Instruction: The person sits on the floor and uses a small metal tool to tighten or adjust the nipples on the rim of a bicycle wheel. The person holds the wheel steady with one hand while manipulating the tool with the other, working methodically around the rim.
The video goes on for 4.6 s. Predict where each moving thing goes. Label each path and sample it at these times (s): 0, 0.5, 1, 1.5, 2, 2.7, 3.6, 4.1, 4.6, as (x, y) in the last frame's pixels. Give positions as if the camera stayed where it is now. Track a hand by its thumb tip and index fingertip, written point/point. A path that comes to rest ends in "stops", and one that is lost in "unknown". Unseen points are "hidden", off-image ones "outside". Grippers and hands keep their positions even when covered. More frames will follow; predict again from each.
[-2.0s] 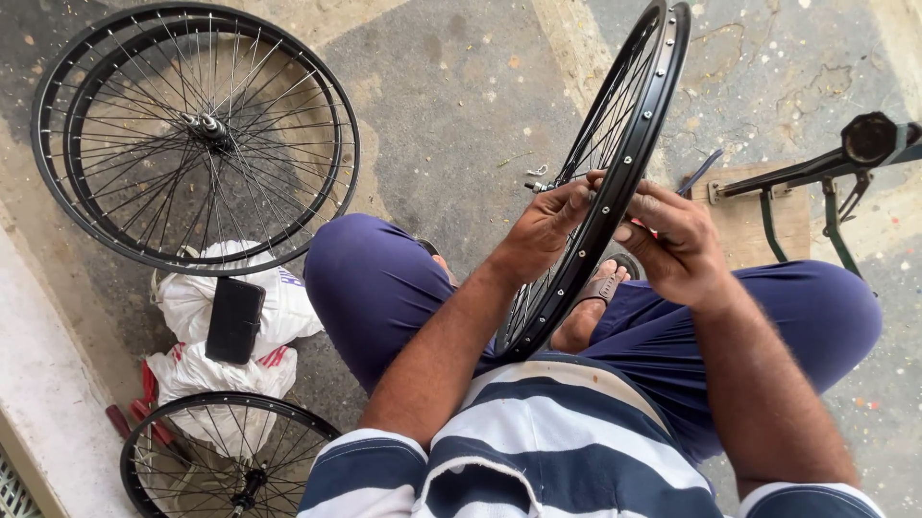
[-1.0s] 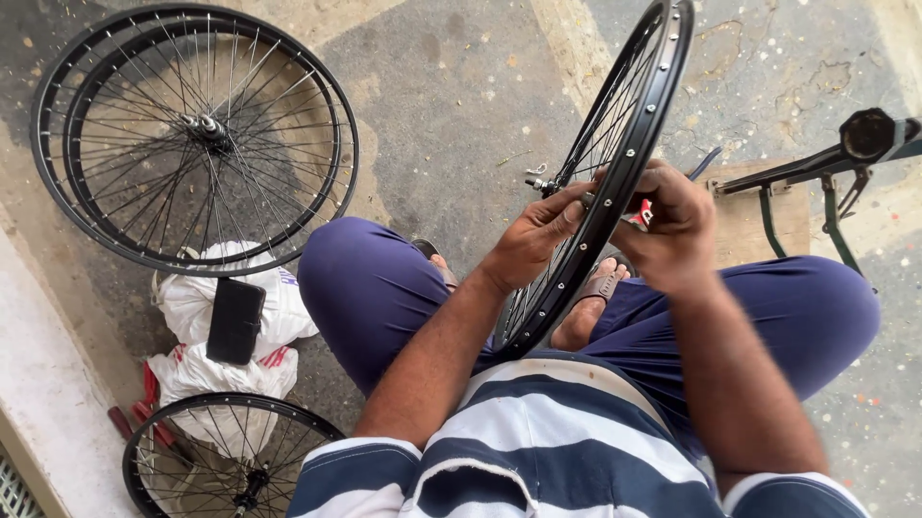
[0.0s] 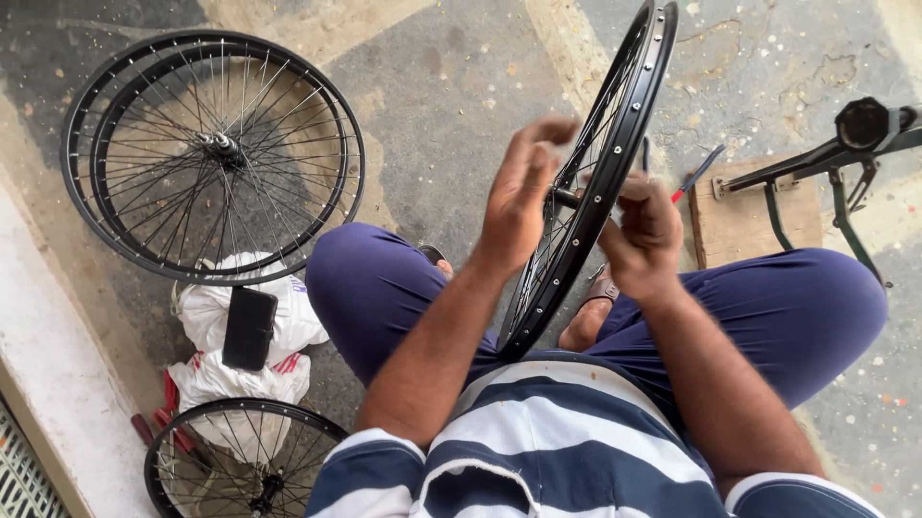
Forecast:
black spoked bicycle wheel: (596, 187) (566, 184) (574, 179) (592, 175) (589, 177) (588, 180) (586, 172) (584, 172) (581, 178)
small metal spoke wrench: hidden (612, 178) (610, 193) (607, 206) (595, 223) (595, 225) (662, 153) (594, 214) (599, 212)
left hand: (559, 161)/(562, 127) (562, 263)/(544, 162) (568, 279)/(552, 190) (568, 287)/(555, 199) (568, 291)/(557, 201) (570, 292)/(558, 203) (553, 283)/(548, 204) (567, 261)/(560, 160) (601, 276)/(540, 166)
right hand: (598, 219)/(605, 203) (623, 194)/(629, 181) (601, 175)/(580, 167) (574, 195)/(609, 196) (594, 224)/(574, 186) (587, 225)/(570, 185) (684, 162)/(678, 155) (586, 214)/(584, 196) (583, 224)/(584, 182)

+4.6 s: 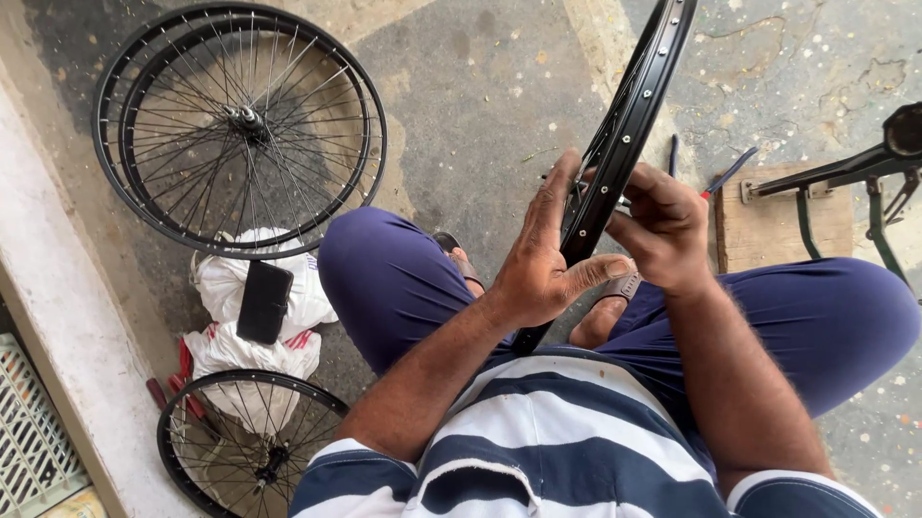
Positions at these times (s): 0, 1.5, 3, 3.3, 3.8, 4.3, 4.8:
black spoked bicycle wheel: (606, 170) (605, 183) (614, 182) (617, 184) (623, 179) (604, 181) (608, 181)
small metal spoke wrench: (622, 206) hidden hidden hidden hidden (675, 152) (629, 181)
left hand: (621, 271)/(564, 156) (589, 192)/(629, 194) (589, 212)/(625, 204) (598, 197)/(634, 187) (580, 198)/(600, 190) (584, 262)/(590, 173) (594, 262)/(569, 154)
right hand: (605, 217)/(609, 175) (597, 230)/(586, 188) (620, 242)/(628, 184) (604, 240)/(596, 190) (596, 206)/(632, 207) (692, 163)/(693, 152) (627, 185)/(602, 155)

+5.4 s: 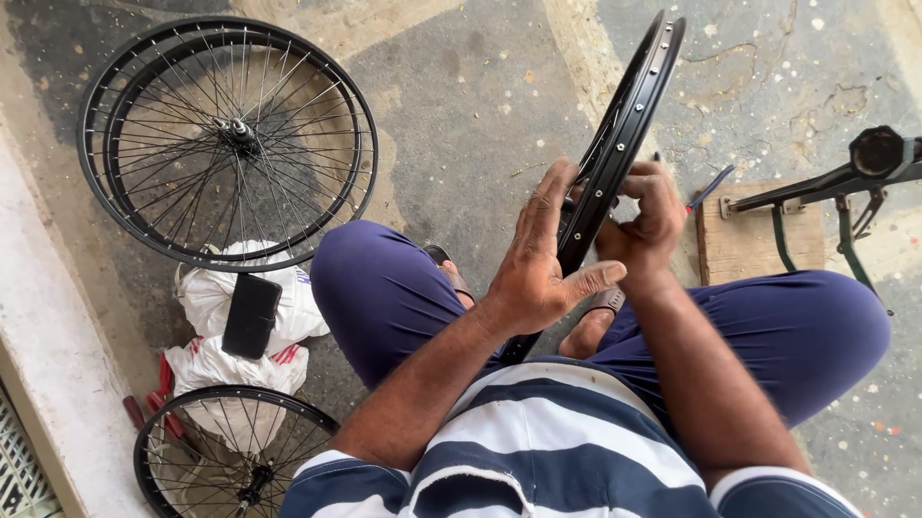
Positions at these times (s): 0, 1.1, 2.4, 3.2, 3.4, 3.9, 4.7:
right hand: (580, 191)/(608, 188) (578, 182)/(616, 192) (581, 192)/(583, 161) (613, 232)/(588, 196) (592, 212)/(604, 192) (607, 208)/(596, 189) (606, 208)/(603, 188)

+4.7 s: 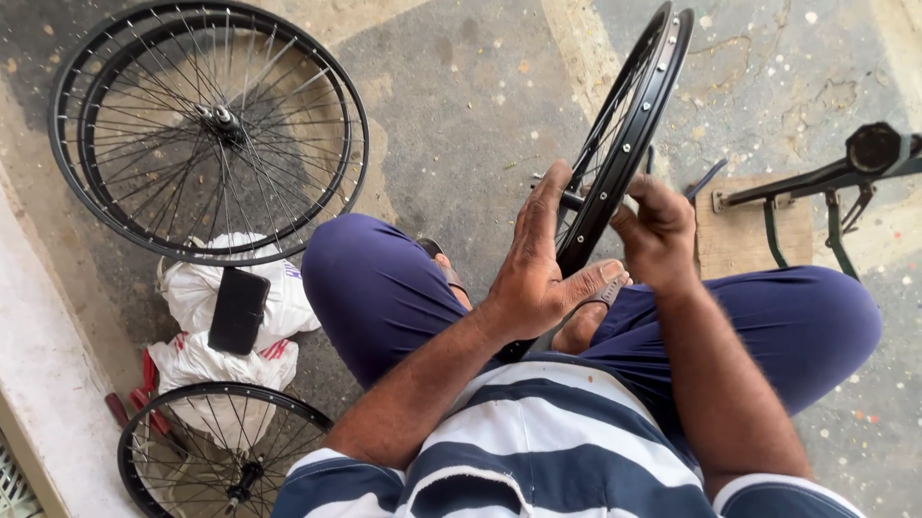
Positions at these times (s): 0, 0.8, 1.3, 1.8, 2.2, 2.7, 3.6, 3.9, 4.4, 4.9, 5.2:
left hand: (612, 277)/(555, 172) (601, 296)/(564, 212) (594, 248)/(575, 145) (615, 242)/(568, 147) (638, 261)/(590, 155) (635, 259)/(589, 157) (627, 268)/(587, 163) stops
right hand: (605, 203)/(602, 182) (619, 209)/(614, 184) (596, 202)/(598, 186) (585, 167)/(622, 185) (628, 201)/(613, 163) (595, 210)/(575, 166) (596, 196)/(609, 180) (612, 198)/(592, 173) (604, 198)/(611, 184) (607, 191)/(620, 177) (607, 199)/(605, 176)

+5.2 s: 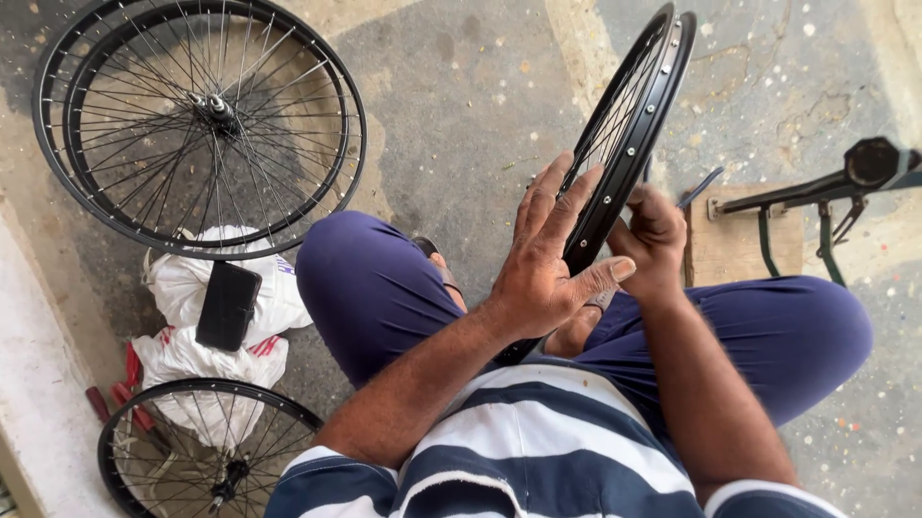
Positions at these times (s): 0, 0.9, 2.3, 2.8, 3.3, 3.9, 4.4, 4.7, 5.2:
black spoked bicycle wheel: (604, 183) (606, 185) (608, 190) (619, 183) (609, 196) (606, 199) (611, 207) (615, 203) (617, 198)
left hand: (627, 274)/(593, 170) (626, 276)/(592, 172) (630, 280)/(598, 176) (568, 318)/(578, 242) (601, 279)/(586, 169) (590, 181)/(622, 155) (617, 172)/(638, 208) (574, 148)/(650, 189) (600, 199)/(631, 195)
right hand: (609, 206)/(608, 183) (616, 210)/(605, 184) (616, 224)/(603, 196) (650, 168)/(634, 164) (631, 197)/(634, 176) (621, 162)/(669, 168) (623, 225)/(628, 174) (624, 228)/(616, 178) (612, 195)/(648, 202)

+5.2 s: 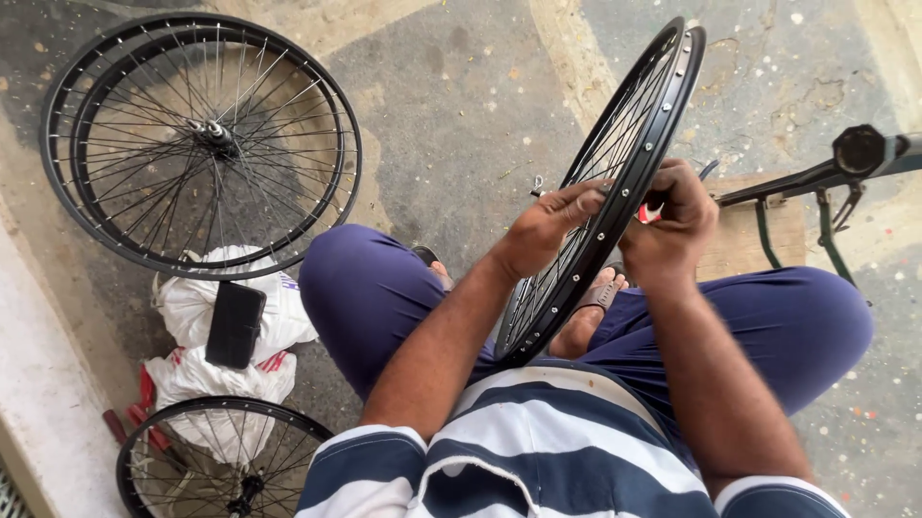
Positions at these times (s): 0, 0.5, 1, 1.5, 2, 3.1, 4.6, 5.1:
black spoked bicycle wheel: (605, 193) (605, 195) (605, 193) (603, 191) (605, 194) (605, 193) (587, 187) (585, 184)
left hand: (589, 195)/(620, 189) (593, 180)/(624, 182) (594, 187)/(630, 190) (574, 168)/(640, 174) (564, 164)/(626, 213) (601, 184)/(631, 180) (572, 302)/(544, 193) (577, 307)/(548, 199)
right hand: (599, 190)/(635, 194) (603, 207)/(614, 171) (622, 206)/(635, 186) (618, 218)/(614, 176) (593, 189)/(630, 206) (606, 208)/(611, 171) (598, 204)/(572, 180) (597, 212)/(587, 189)

